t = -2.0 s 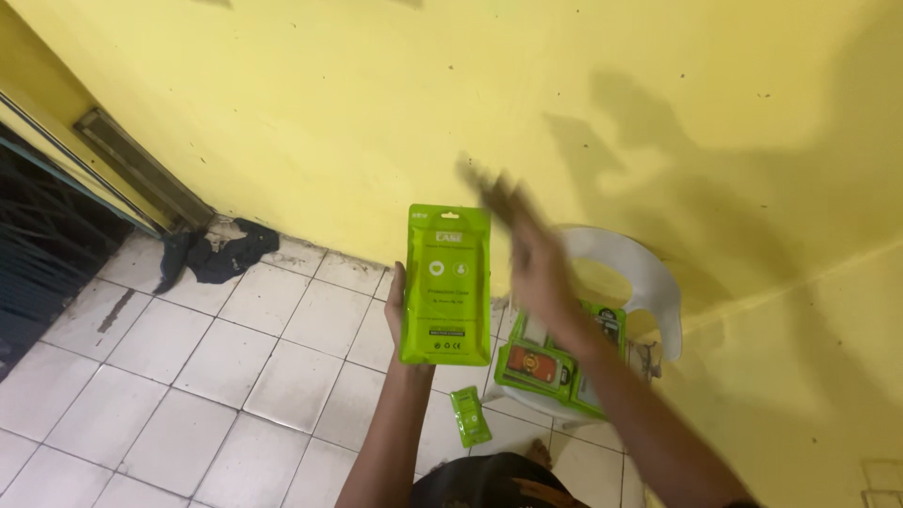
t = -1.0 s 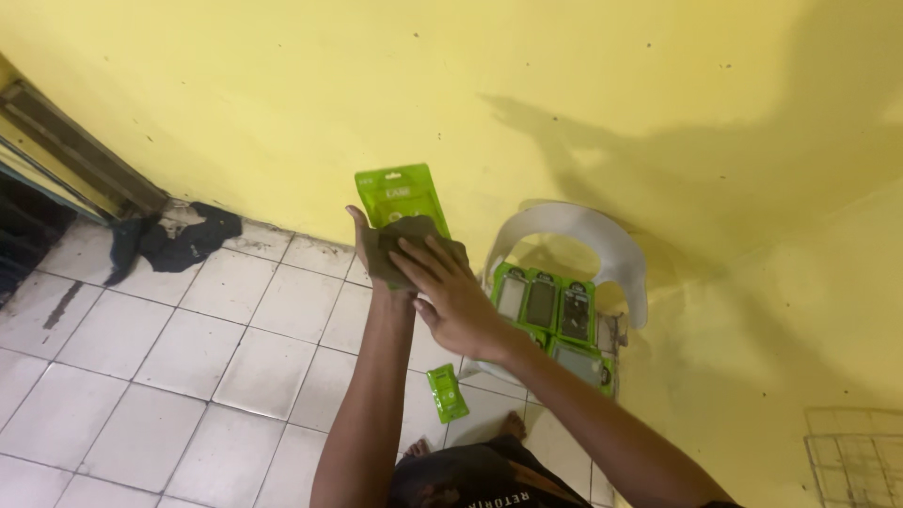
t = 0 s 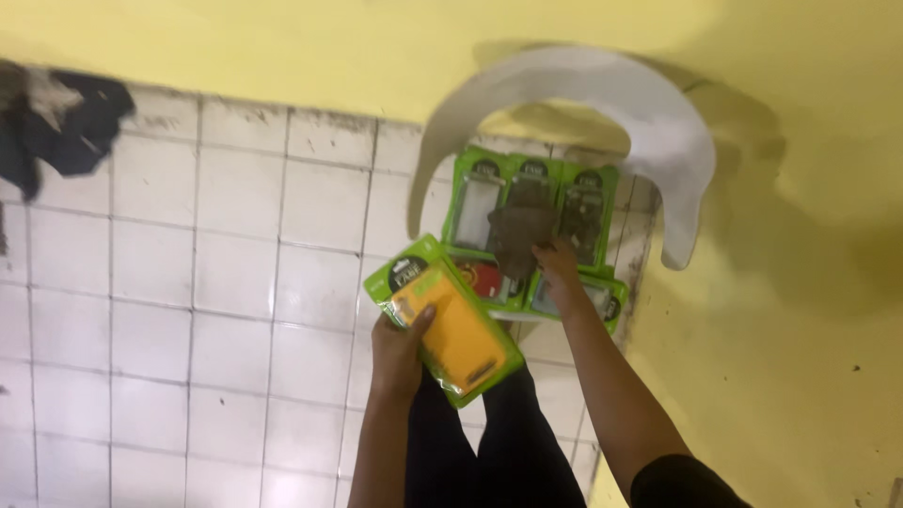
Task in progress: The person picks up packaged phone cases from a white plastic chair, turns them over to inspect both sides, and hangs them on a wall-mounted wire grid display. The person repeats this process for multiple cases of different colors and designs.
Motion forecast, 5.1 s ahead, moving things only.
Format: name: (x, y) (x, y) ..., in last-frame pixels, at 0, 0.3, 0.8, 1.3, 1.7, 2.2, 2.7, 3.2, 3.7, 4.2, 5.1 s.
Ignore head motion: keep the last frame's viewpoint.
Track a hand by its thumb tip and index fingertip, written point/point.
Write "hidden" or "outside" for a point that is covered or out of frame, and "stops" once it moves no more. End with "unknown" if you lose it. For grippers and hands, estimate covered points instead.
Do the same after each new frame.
orange phone case in green package: (444, 322) (446, 321) (301, 506) outside outside outside hidden hidden hidden hidden hidden
left hand: (429, 310)/(425, 295) (436, 306)/(438, 305) outside/(276, 485) outside outside outside unknown
right hand: (535, 250)/(542, 238) (526, 268)/(529, 257) (285, 471)/(286, 458) outside outside outside outside unknown

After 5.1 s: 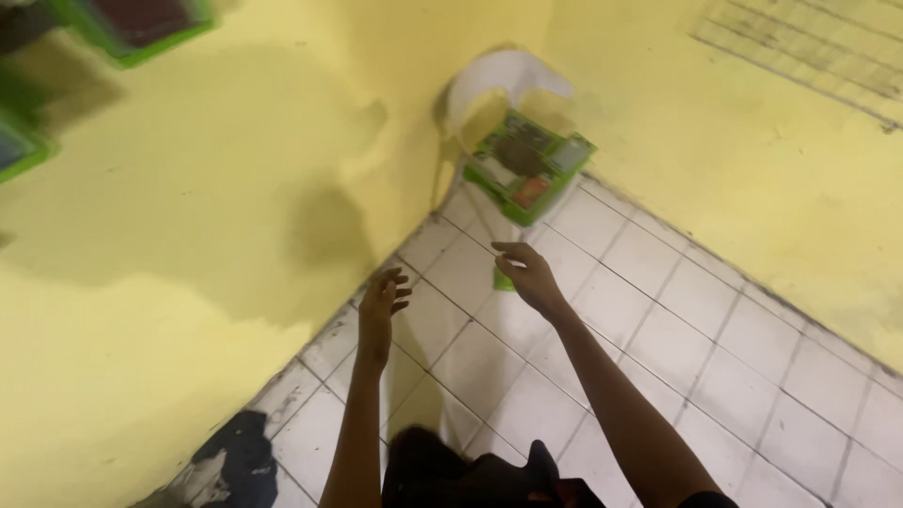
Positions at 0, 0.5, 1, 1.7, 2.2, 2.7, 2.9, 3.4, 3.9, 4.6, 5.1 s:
gray wiping cloth: (519, 148) (519, 148) (519, 148) (516, 130) (564, 142) (571, 230) (579, 229) (585, 121) (535, 218) (578, 103) (557, 136)
red Manchester United phone case in green package: (531, 193) (531, 193) (531, 193) (532, 186) (583, 208) (502, 234) (512, 235) (501, 237) (496, 229) (523, 210) (531, 189)
left hand: (390, 280)/(399, 269) (518, 167)/(518, 162) (548, 173)/(527, 144) (541, 163)/(523, 147) (579, 164)/(584, 161) (527, 253)/(519, 201) (529, 229)/(496, 225) (537, 224)/(515, 217) (517, 234)/(514, 196) (528, 179)/(522, 166) (512, 148)/(525, 147)
right hand: (499, 257)/(495, 242) (588, 181)/(590, 172) (548, 121)/(551, 111) (536, 118)/(536, 112) (603, 141)/(572, 113) (637, 243)/(595, 213) (614, 224)/(590, 214) (607, 119)/(586, 115) (587, 245)/(548, 221) (596, 96)/(566, 85) (561, 118)/(555, 116)

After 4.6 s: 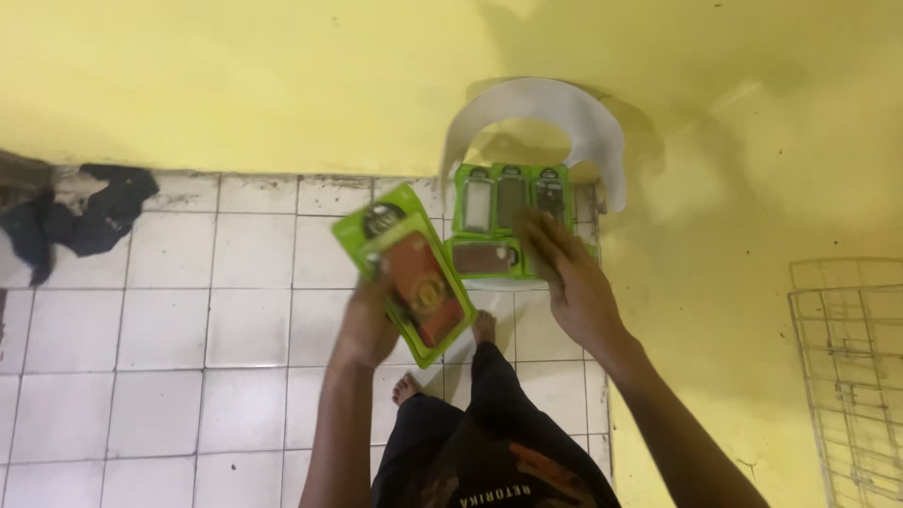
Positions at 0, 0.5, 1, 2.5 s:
gray wiping cloth: (540, 243) (566, 225) (522, 196) hidden
red Manchester United phone case in green package: (406, 275) (489, 235) (500, 234) outside
left hand: (386, 262)/(411, 242) (463, 211)/(485, 222) (477, 212)/(487, 226) outside
right hand: (542, 261)/(517, 218) (565, 231)/(565, 223) (536, 208)/(542, 197) outside/(42, 506)

